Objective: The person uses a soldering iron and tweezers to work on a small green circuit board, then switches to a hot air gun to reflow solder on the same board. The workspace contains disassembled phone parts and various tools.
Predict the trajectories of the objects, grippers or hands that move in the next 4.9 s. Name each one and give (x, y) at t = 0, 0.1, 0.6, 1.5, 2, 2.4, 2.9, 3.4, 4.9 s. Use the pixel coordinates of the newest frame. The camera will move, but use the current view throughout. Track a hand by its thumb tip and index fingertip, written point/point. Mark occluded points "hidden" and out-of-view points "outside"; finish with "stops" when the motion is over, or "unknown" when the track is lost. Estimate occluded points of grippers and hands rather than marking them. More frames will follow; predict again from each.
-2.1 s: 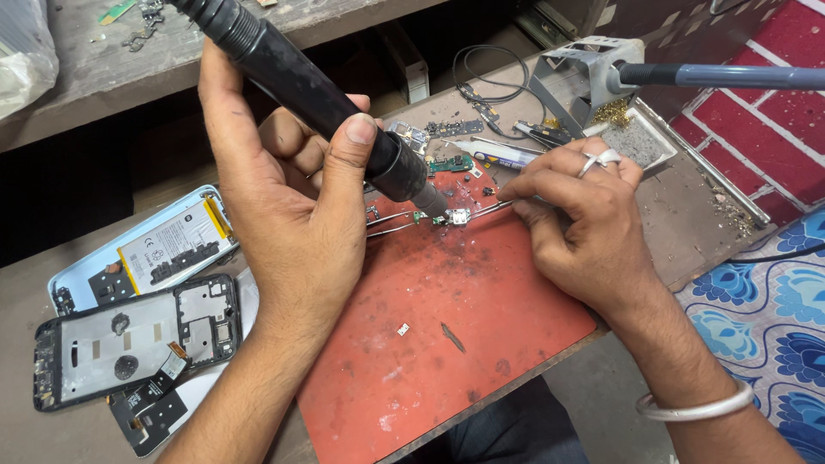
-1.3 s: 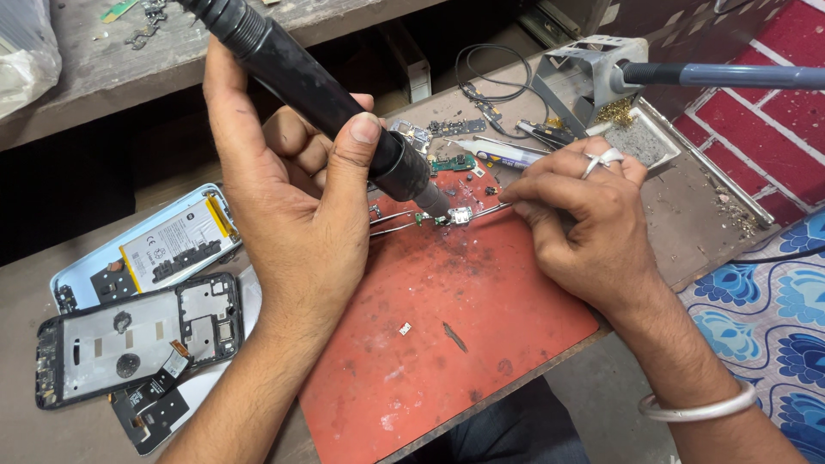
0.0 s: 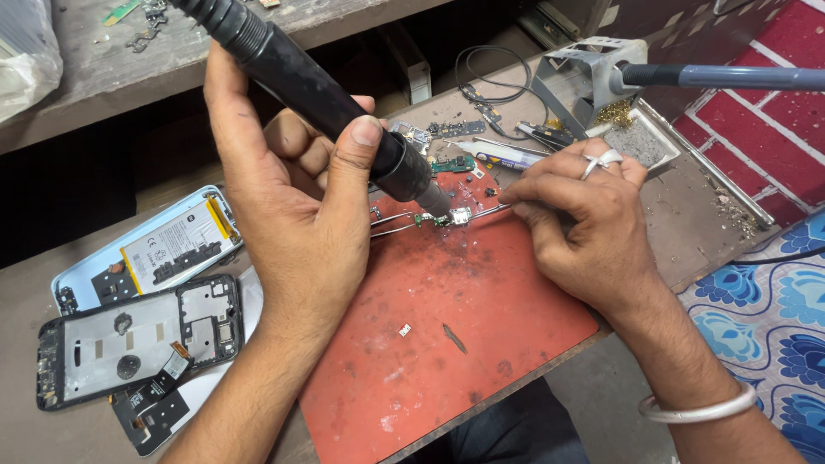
black hot air gun: (318, 99) (317, 98) (322, 100) (320, 100) (324, 97) (347, 97) stops
left hand: (366, 120)/(227, 30) (365, 119)/(225, 29) (365, 119)/(224, 26) (367, 120)/(224, 27) (374, 119)/(232, 33) (395, 119)/(243, 11) (398, 124)/(250, 17) (399, 127)/(251, 22) (399, 129)/(255, 23)

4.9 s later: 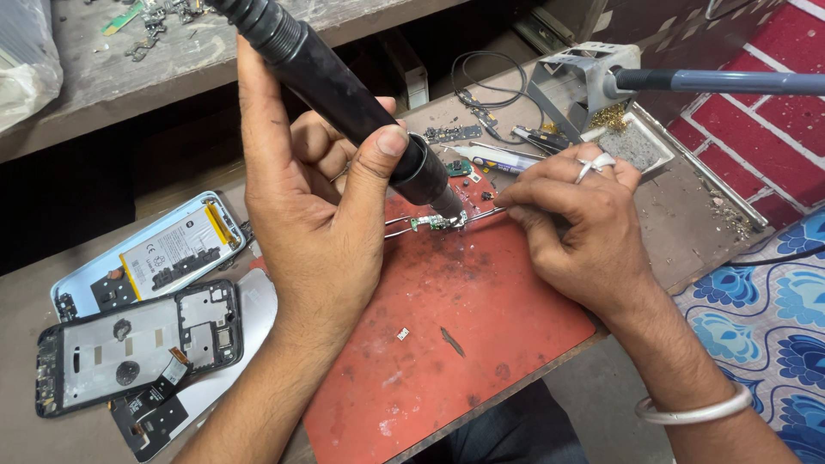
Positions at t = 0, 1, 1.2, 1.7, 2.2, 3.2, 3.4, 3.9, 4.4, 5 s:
black hot air gun: (346, 104) (344, 105) (345, 105) (345, 107) (347, 109) (347, 109) (345, 109) (347, 109) (342, 109) (323, 107)
left hand: (393, 134)/(248, 31) (394, 135)/(251, 34) (395, 137)/(250, 33) (393, 134)/(246, 32) (396, 134)/(249, 34) (395, 137)/(248, 33) (393, 140)/(248, 38) (393, 142)/(250, 40) (390, 136)/(245, 35) (373, 126)/(221, 27)

